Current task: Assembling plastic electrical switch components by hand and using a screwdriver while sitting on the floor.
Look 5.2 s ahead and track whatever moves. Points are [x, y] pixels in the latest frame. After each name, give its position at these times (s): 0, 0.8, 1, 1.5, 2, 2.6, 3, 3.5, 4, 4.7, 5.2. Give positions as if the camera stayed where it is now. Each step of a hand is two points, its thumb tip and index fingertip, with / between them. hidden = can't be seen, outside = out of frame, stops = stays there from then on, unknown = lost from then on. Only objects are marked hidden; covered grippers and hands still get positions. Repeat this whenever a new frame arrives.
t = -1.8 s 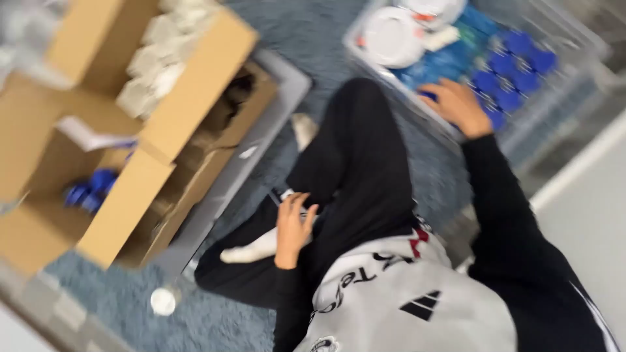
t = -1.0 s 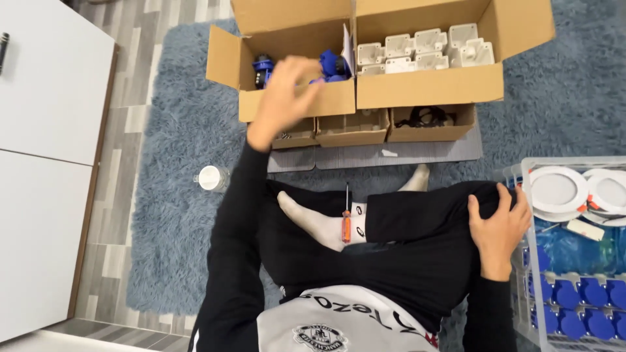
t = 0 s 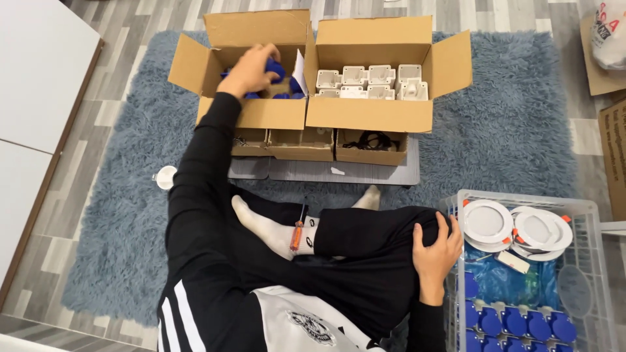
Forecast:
blue socket with flip lid and black back: [274, 70] [295, 176] [295, 175] [293, 177] [298, 180] [297, 183] [300, 183] [304, 179] stops
black rubber gasket: hidden hidden hidden hidden hidden hidden [357, 146] [357, 159] [308, 210] [308, 193] [309, 178]
left hand: [276, 79]/[275, 60] [296, 184]/[297, 181] [297, 184]/[299, 183] [298, 191]/[299, 186] [306, 192]/[303, 191] [309, 193]/[297, 179] [309, 194]/[301, 176] [309, 198]/[291, 172] [299, 210]/[298, 202] [297, 190]/[298, 187] [299, 181]/[301, 181]
right hand: [415, 223]/[438, 212] [382, 193]/[391, 178] [360, 167]/[368, 151] [367, 150]/[382, 157] [354, 148]/[382, 156] [354, 150]/[376, 159] [366, 151]/[366, 147] [368, 168]/[363, 156] [319, 212]/[316, 208] [316, 197]/[319, 194] [319, 183]/[318, 182]

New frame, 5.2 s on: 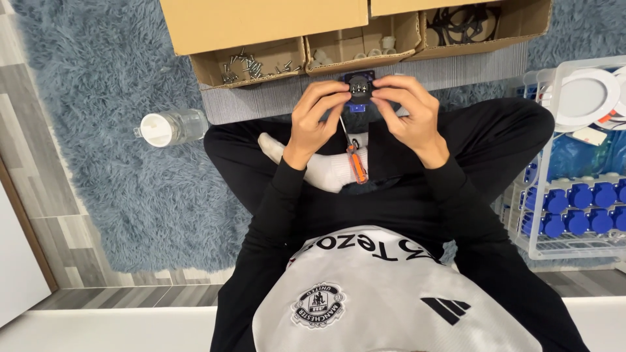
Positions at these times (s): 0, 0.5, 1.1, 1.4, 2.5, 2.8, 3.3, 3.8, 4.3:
blue socket with flip lid and black back: [359, 90] [358, 84] [361, 89] [360, 89] [366, 128] [369, 135] [373, 145] [366, 137] [349, 137]
black rubber gasket: [360, 88] [358, 80] [361, 87] [360, 88] [368, 130] [370, 137] [374, 147] [366, 138] [351, 138]
left hand: [344, 94]/[350, 95] [344, 89]/[350, 90] [346, 99]/[352, 100] [348, 104]/[351, 105] [365, 147]/[360, 123] [367, 152]/[363, 131] [370, 164]/[366, 143] [370, 164]/[343, 119] [357, 162]/[321, 120]
right hand: [374, 92]/[374, 92] [371, 86]/[372, 86] [376, 92]/[372, 94] [379, 95]/[372, 97] [382, 115]/[379, 110] [382, 121]/[381, 117] [385, 128]/[384, 124] [385, 121]/[385, 115] [371, 118]/[366, 113]

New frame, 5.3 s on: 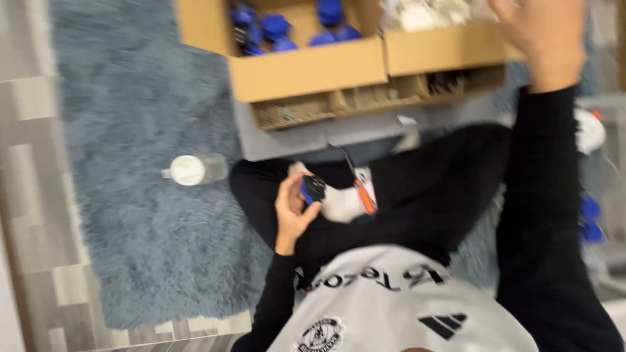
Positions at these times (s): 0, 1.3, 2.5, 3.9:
blue socket with flip lid and black back: [313, 189] [354, 195] [353, 200] [336, 207]
white plastic socket housing: hidden [369, 188] [368, 197] [339, 195]
left hand: [320, 206]/[303, 175] [366, 210]/[344, 179] [364, 221]/[355, 177] [352, 210]/[337, 180]

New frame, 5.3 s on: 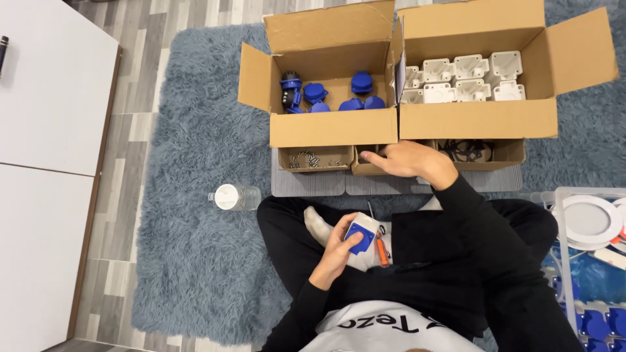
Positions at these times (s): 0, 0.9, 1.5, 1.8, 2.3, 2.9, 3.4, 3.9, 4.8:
blue socket with flip lid and black back: [359, 239] [352, 233] [356, 233] [363, 237] [382, 248] [358, 208] [371, 192] [377, 187] [379, 185]
white plastic socket housing: [365, 226] [360, 222] [362, 219] [362, 223] [377, 232] [367, 207] [373, 195] [376, 191] [378, 190]
small white plastic plug: hidden [376, 225] [378, 222] [378, 225] [378, 215] [378, 203] hidden hidden hidden
orange-handled screwdriver: [380, 245] [380, 245] [380, 245] [380, 245] [380, 245] [382, 252] [405, 239] [459, 210] [346, 180]
left hand: [362, 234]/[361, 216] [352, 230]/[353, 208] [360, 232]/[357, 207] [375, 246]/[360, 210] [390, 254]/[378, 215] [375, 222]/[362, 192] [385, 208]/[367, 177] [385, 204]/[367, 174] [372, 206]/[353, 181]
right hand: [366, 155]/[384, 168] [382, 233]/[377, 226] [384, 229]/[378, 223] [383, 230]/[380, 224] [392, 214]/[388, 230] [370, 266]/[373, 244] [395, 246]/[391, 242] [501, 207]/[519, 181] [374, 158]/[380, 141]

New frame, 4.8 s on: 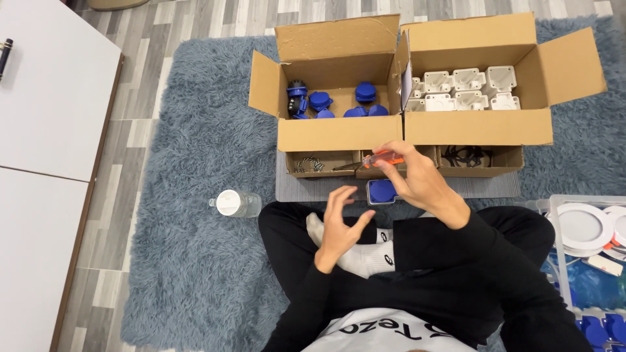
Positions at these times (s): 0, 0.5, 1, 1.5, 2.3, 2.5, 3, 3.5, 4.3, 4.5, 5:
orange-handled screwdriver: [374, 161] [420, 158] [438, 168] [459, 162] [462, 171] [466, 173] [475, 177] [486, 173] [468, 134] [447, 135] [430, 133]
small metal screw: hidden [328, 161] [340, 181] [348, 166] [351, 174] [351, 175] [355, 185] [368, 187] [392, 175] [400, 172] [399, 172]
left hand: [374, 211]/[356, 186] [334, 182]/[318, 160] [341, 187]/[338, 175] [336, 164]/[338, 157] [345, 176]/[352, 168] [346, 179]/[352, 170] [351, 189]/[354, 179] [366, 193]/[366, 184] [402, 199]/[386, 177] [397, 197]/[384, 179] [397, 194]/[387, 178]
right hand: [378, 163]/[384, 146] [449, 149]/[465, 135] [461, 163]/[478, 147] [479, 156]/[498, 143] [475, 162]/[494, 146] [475, 165]/[494, 149] [469, 176]/[493, 156] [473, 171]/[501, 137] [459, 134]/[483, 96] [448, 134]/[468, 111] [430, 144]/[433, 107]

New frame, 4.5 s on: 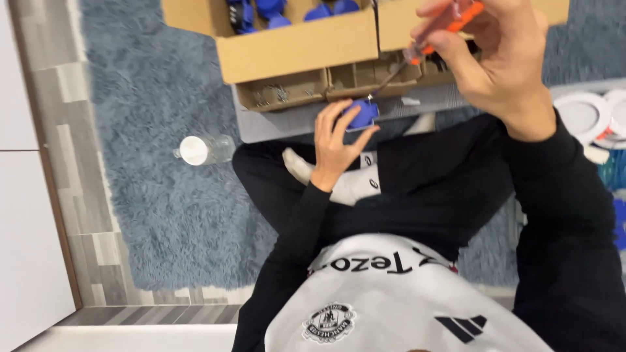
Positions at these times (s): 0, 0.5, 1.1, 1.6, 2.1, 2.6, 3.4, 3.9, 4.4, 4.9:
orange-handled screwdriver: [425, 43] [401, 51] [405, 41] [397, 59] [394, 47] [394, 61] [390, 59] [391, 57] [388, 72] [389, 59]
small metal screw: [371, 98] [370, 98] [366, 103] [366, 115] hidden hidden hidden hidden hidden hidden
right hand: [432, 34]/outside [408, 52]/outside [381, 32]/outside [410, 70]/outside [359, 31]/outside [403, 73]/[373, 6] [401, 58]/outside [359, 55]/[380, 4] [414, 79]/[367, 12] [361, 50]/[381, 7]

